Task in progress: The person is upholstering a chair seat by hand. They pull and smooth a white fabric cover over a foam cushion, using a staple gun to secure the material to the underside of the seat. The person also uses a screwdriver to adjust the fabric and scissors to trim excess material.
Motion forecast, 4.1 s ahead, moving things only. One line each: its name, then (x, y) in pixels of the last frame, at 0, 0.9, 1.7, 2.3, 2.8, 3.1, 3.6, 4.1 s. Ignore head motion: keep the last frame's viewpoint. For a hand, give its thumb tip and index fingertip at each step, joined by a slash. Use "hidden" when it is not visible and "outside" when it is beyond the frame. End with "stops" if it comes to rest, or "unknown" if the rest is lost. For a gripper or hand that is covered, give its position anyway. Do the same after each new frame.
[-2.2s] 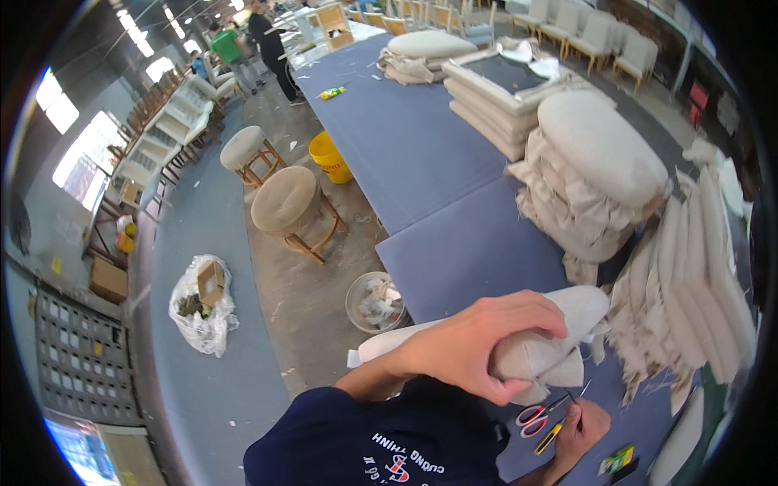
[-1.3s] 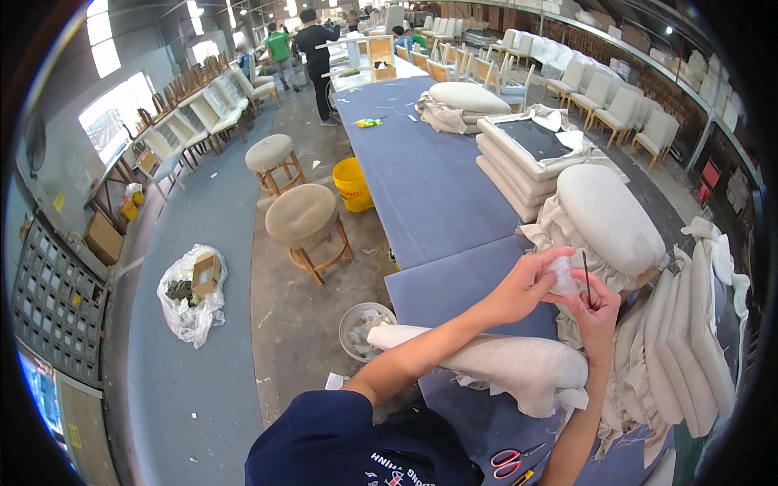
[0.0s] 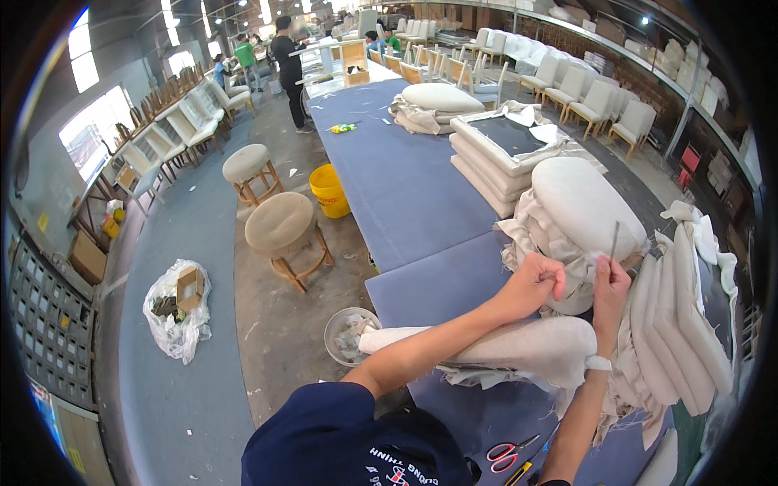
beige fabric-covered seat cushion: (511, 350) (446, 339) (522, 327) (521, 339) (477, 324) (502, 321) (511, 338) (530, 348)
thin black metal tucking tool: (614, 243) (588, 212) (606, 318) (596, 344) (596, 355) (595, 361) (593, 322) (603, 325)
wad of white fiber stuffing: (593, 264) (574, 227) (579, 310) (584, 319) (519, 360) (572, 362) (572, 320) (587, 342)
left hand: (547, 286)/(554, 294) (525, 345)/(528, 333) (570, 254)/(566, 272) (568, 294)/(562, 300) (575, 279)/(566, 283) (566, 260)/(558, 262) (570, 280)/(555, 290) (577, 303)/(560, 308)
right hand: (600, 257)/(592, 262) (575, 228)/(567, 228) (580, 317)/(571, 322) (576, 324)/(587, 314) (515, 359)/(508, 350) (557, 350)/(556, 347) (565, 305)/(562, 305) (584, 335)/(576, 333)

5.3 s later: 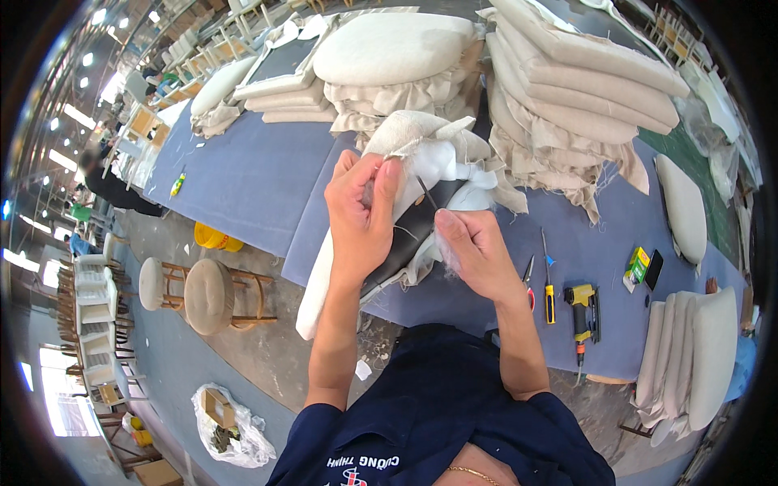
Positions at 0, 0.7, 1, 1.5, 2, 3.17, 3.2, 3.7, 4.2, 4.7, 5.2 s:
beige fabric-covered seat cushion: (401, 213) (414, 210) (431, 204) (468, 256) (494, 259) (484, 273) (484, 274) (476, 273) (466, 267) stops
thin black metal tucking tool: (428, 194) (440, 210) (478, 230) (535, 262) hidden hidden hidden hidden hidden hidden hidden
wad of white fiber stuffing: (447, 253) (458, 269) (467, 278) (510, 327) (520, 353) (504, 359) (504, 360) (509, 361) (513, 363) (507, 368) (494, 370)
left hand: (400, 166)/(395, 176) (413, 192)/(410, 197) (452, 234)/(445, 231) (509, 276)/(537, 223) (520, 298)/(541, 268) (517, 294)/(532, 281) (514, 296)/(531, 282) (501, 288)/(515, 268) (493, 307)/(507, 281) (489, 305)/(505, 283) (482, 300)/(494, 283)
right hand: (439, 211)/(451, 250) (453, 229)/(465, 263) (466, 241)/(466, 277) (509, 294)/(500, 315) (517, 325)/(504, 326) (502, 332)/(492, 336) (502, 332)/(491, 336) (503, 324)/(500, 339) (497, 332)/(495, 335) (491, 335)/(481, 336) (483, 335)/(474, 343)

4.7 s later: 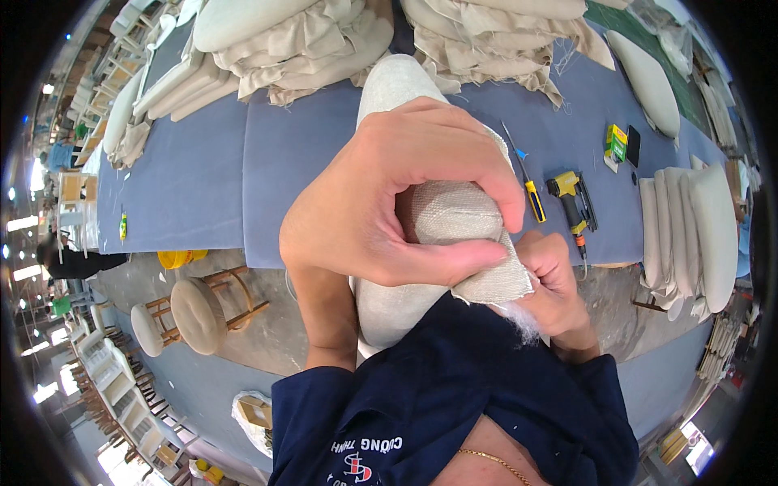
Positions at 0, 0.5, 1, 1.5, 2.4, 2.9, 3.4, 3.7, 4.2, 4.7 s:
beige fabric-covered seat cushion: (428, 216) (426, 220) (423, 234) (425, 238) (222, 289) (228, 261) (232, 249) (230, 236) (257, 244) (263, 235)
thin black metal tucking tool: hidden hidden hidden hidden (387, 168) (290, 156) (300, 155) (319, 145) (275, 182) (280, 225)
wad of white fiber stuffing: (521, 322) (506, 329) (541, 324) (546, 319) (420, 219) (184, 290) (173, 267) (173, 249) hidden hidden
left hand: (478, 256)/(494, 223) (467, 254)/(477, 228) (475, 275)/(483, 246) (486, 274)/(494, 249) (214, 259)/(195, 250) (260, 283)/(221, 280) (253, 256)/(220, 262) (260, 250)/(227, 247) (251, 252)/(228, 243) (218, 268)/(206, 264)
right hand: (490, 287)/(476, 286) (480, 292)/(471, 297) (504, 285)/(513, 298) (517, 284)/(527, 294) (413, 206)/(417, 213) (266, 208)/(279, 205) (266, 229)/(258, 219) (262, 217)/(262, 193) (267, 235)/(261, 216) (324, 213)/(305, 200)

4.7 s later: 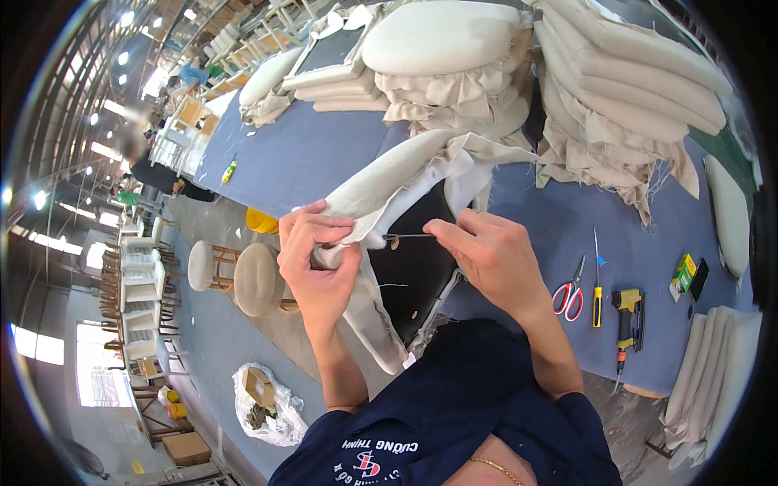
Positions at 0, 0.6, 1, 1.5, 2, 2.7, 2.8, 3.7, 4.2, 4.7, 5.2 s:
beige fabric-covered seat cushion: (395, 237) (407, 243) (420, 261) (460, 262) (462, 277) (491, 278) (490, 278) (499, 274) (495, 240) (507, 245) (507, 245)
thin black metal tucking tool: (410, 236) hidden hidden hidden hidden hidden hidden hidden (587, 293) (504, 66) (507, 81)
wad of white fiber stuffing: hidden (318, 231) (351, 241) (411, 276) (463, 301) (482, 302) (482, 303) (496, 299) (451, 176) (445, 137) (440, 108)
left hand: (347, 243)/(344, 235) (390, 278)/(386, 275) (404, 324)/(375, 241) (472, 362)/(464, 289) (512, 380)/(512, 316) (528, 384)/(532, 319) (528, 384)/(532, 321) (539, 372)/(544, 318) (509, 257)/(502, 218) (509, 156)/(510, 161) (476, 99)/(480, 122)
right hand: (445, 242)/(436, 227) (425, 261)/(431, 254) (450, 290)/(461, 284) (491, 333)/(502, 314) (519, 363)/(535, 339) (547, 365)/(558, 355) (551, 362)/(562, 353) (563, 375)/(572, 355) (582, 296)/(580, 302) (511, 98)/(511, 117) (500, 113)/(504, 117)

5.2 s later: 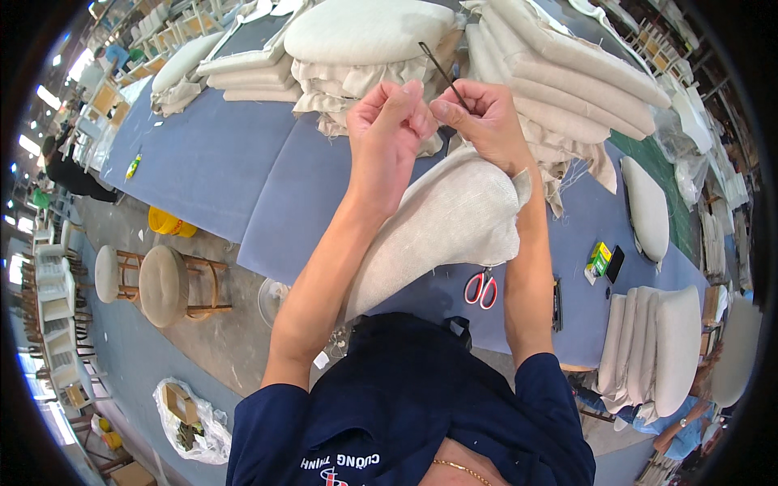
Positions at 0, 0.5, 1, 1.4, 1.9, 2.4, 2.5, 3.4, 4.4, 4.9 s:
beige fabric-covered seat cushion: (438, 231) (391, 193) (371, 205) (373, 202) (385, 201) (392, 208) (400, 202) (459, 248) (476, 259) (476, 257)
thin black metal tucking tool: (442, 73) (365, 29) (449, 123) (420, 99) (429, 127) (416, 179) (422, 186) hidden hidden hidden
wad of white fiber stuffing: (368, 93) (365, 72) (389, 119) (378, 129) hidden hidden hidden hidden hidden hidden
left hand: (413, 85)/(412, 109) (398, 218)/(385, 209) (335, 113)/(332, 126) (360, 138)/(352, 145) (362, 139)/(351, 145) (394, 171)/(382, 171) (407, 184)/(394, 184) (525, 283)/(549, 255) (532, 297)/(548, 276) (518, 297)/(535, 275)
right hand: (431, 103)/(432, 109) (370, 52)/(372, 66) (388, 128)/(393, 110) (379, 129)/(391, 132) (434, 164)/(435, 168) (429, 202)/(423, 213) (432, 210)/(424, 220) (516, 320)/(511, 327) (511, 326)/(501, 335) (500, 331)/(490, 336)

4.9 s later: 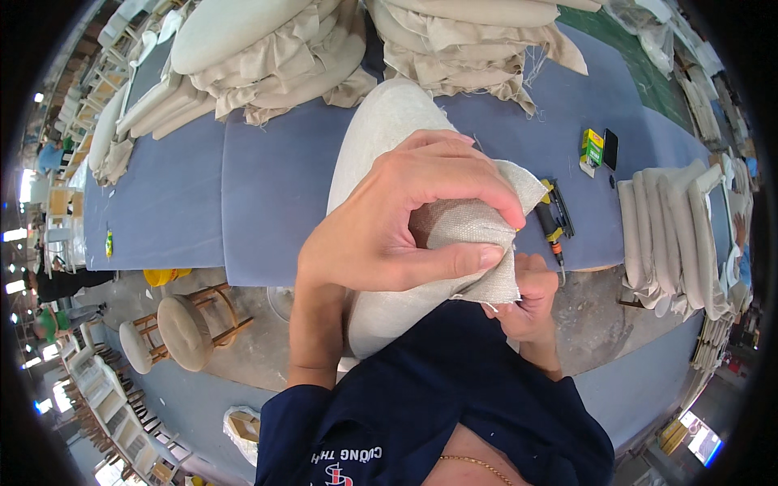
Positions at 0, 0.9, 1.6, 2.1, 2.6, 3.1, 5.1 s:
beige fabric-covered seat cushion: (413, 225) (356, 240) (252, 273) (201, 301) (327, 235) (327, 177) (352, 177)
left hand: (486, 261)/(502, 223) (402, 272)/(414, 238) (258, 304)/(249, 275) (229, 332)/(152, 314) (343, 343)/(272, 348) (354, 281)/(266, 259) (327, 274)/(319, 247)
right hand: (483, 296)/(476, 299) (409, 306)/(411, 308) (358, 337)/(386, 330) (443, 184)/(454, 184) (313, 89)/(302, 94) (367, 25)/(356, 39) (357, 275)/(363, 279)

